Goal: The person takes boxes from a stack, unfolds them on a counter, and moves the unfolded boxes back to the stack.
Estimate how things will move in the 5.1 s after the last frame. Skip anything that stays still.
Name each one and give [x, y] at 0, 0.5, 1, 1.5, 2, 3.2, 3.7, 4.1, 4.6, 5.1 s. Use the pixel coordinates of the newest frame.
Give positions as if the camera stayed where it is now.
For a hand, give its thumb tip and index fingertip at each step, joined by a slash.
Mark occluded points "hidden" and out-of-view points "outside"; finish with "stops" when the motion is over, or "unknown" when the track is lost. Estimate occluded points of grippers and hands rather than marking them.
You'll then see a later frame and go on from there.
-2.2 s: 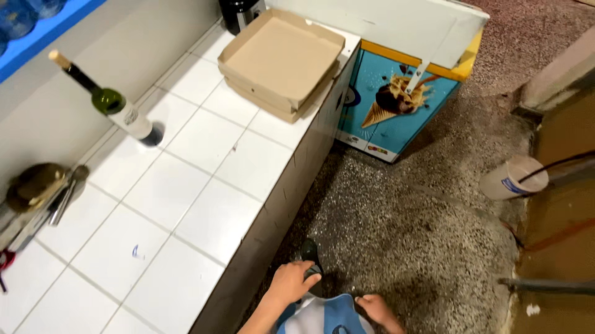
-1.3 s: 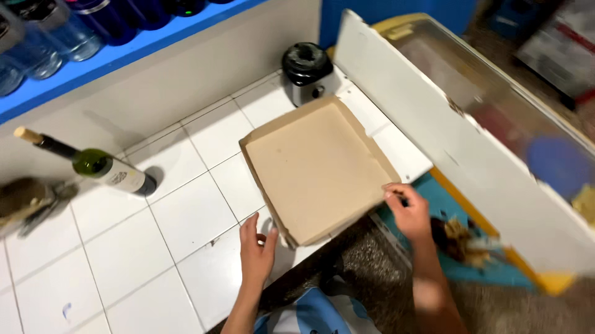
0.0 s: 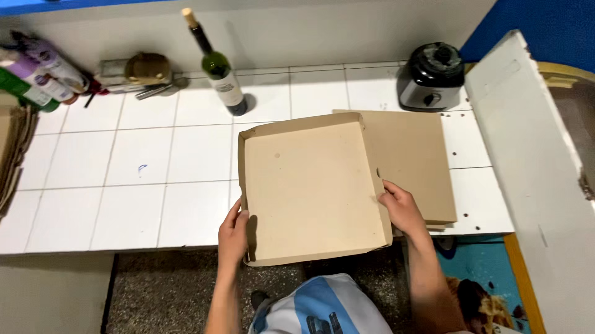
brown cardboard pizza box half: [312, 190] [187, 208] [147, 190] [148, 184] [147, 181] [153, 167] [150, 171] [150, 171] [159, 170] [161, 165]
left hand: [244, 212]/[240, 200] [116, 250]/[119, 237] [126, 231]/[109, 216] [196, 233]/[198, 235] [192, 229]/[196, 232] [167, 211]/[165, 206] [204, 209]/[206, 213] [199, 209]/[201, 215] [185, 232]/[180, 235] [160, 222]/[159, 209]
right hand: [380, 197]/[377, 181] [245, 213]/[246, 200] [204, 208]/[212, 192] [205, 237]/[204, 232] [213, 238]/[215, 240] [222, 202]/[225, 198] [215, 214]/[217, 210] [223, 217]/[226, 216] [232, 194]/[219, 182] [232, 193]/[223, 181]

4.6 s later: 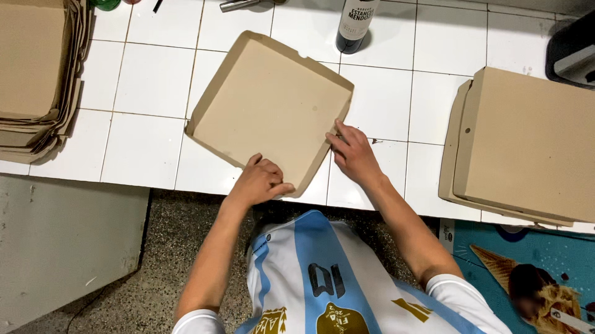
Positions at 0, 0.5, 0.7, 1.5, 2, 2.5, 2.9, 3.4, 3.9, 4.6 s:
brown cardboard pizza box half: [270, 111] [264, 104] [266, 102] [263, 105] [263, 107] [264, 107] [267, 110] [253, 108] stops
left hand: [293, 186]/[280, 187] [257, 169]/[251, 153] [248, 158]/[248, 147] [310, 157]/[306, 163] [315, 157]/[313, 162] [307, 165]/[309, 169] [270, 190]/[275, 190] [254, 159]/[251, 149] [313, 149]/[310, 156] [316, 145]/[312, 158]
right hand: [336, 149]/[327, 134] [334, 147]/[327, 133] [331, 156]/[326, 150] [324, 163]/[324, 160] [325, 164]/[321, 161] [331, 168]/[332, 165] [340, 150]/[329, 132] [315, 161]/[311, 155] [327, 154]/[326, 148] [328, 154]/[332, 153]

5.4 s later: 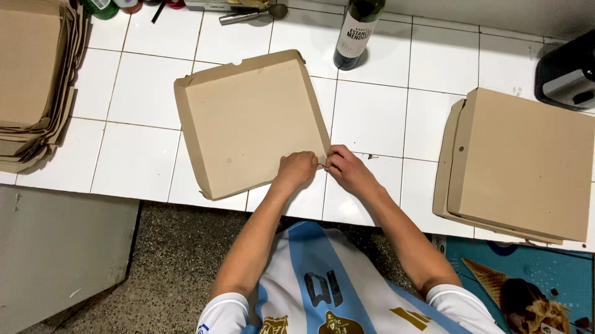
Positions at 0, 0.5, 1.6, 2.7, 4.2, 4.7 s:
brown cardboard pizza box half: [253, 122] [255, 120] [218, 149] outside outside outside
left hand: [314, 157]/[312, 167] [314, 179]/[319, 175] [174, 198]/[171, 194] outside outside outside
right hand: [326, 167]/[330, 166] [339, 170]/[335, 166] [292, 173]/[294, 163] [27, 134]/[42, 100] outside/[31, 55] [7, 60]/[42, 50]

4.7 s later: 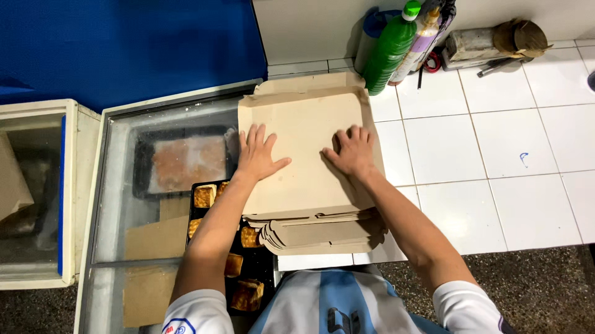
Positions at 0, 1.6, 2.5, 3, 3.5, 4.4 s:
brown cardboard pizza box half: [305, 148] [310, 148] [328, 158] stops
left hand: [291, 161]/[274, 136] [324, 164]/[311, 134] outside outside outside outside
right hand: [323, 150]/[339, 135] [358, 152]/[368, 132] outside unknown

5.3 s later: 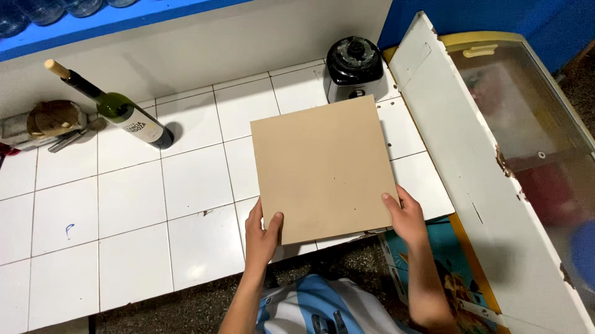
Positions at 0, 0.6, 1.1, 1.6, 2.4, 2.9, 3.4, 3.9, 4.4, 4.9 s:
brown cardboard pizza box half: [324, 169] [326, 166] [274, 250] [163, 300] [85, 253] [84, 245] [84, 244] [90, 240] [94, 228] [86, 228]
left hand: [283, 211]/[263, 192] [279, 223]/[255, 198] [205, 255]/[192, 232] outside/[95, 322] [24, 312]/[24, 298] [134, 291]/[139, 291] [132, 292]/[145, 285] [121, 299]/[132, 288] [62, 305]/[71, 300] [100, 294]/[100, 298]
right hand: [385, 195]/[388, 181] [396, 204]/[401, 184] [334, 229]/[339, 209] [219, 272]/[222, 266] [157, 292]/[154, 283] [148, 287]/[147, 285] [152, 285]/[149, 287] [151, 283]/[150, 278] [168, 254]/[161, 243] [108, 304]/[116, 301]

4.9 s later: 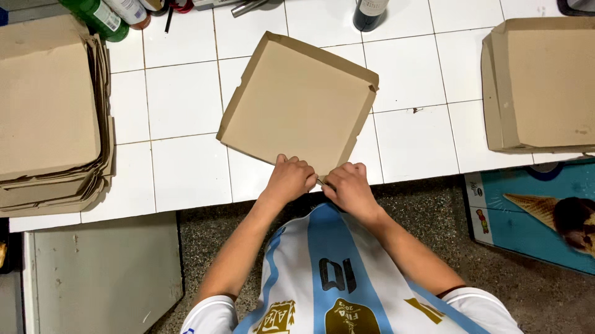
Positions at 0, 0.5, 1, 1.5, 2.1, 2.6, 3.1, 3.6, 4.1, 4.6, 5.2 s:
brown cardboard pizza box half: [299, 107] [297, 106] [306, 102] [311, 109] [310, 119] [305, 123] [301, 131] [307, 125] [301, 119] [297, 118] [295, 109]
left hand: [316, 175]/[308, 180] [317, 174]/[312, 174] [286, 171]/[294, 167] [320, 190]/[321, 177] [339, 188]/[331, 187] [346, 181]/[339, 187] [350, 179]/[345, 183] [290, 202]/[299, 186] [283, 192]/[280, 191] [289, 185]/[284, 188] [261, 172]/[266, 163]
right hand: [322, 186]/[329, 185] [339, 186]/[341, 185] [364, 171]/[364, 161] [339, 175]/[334, 170] [346, 194]/[349, 187] [352, 189]/[353, 187] [356, 193]/[353, 174] [373, 165]/[373, 162] [299, 210]/[301, 200] [293, 202]/[300, 202] [325, 197]/[327, 195]

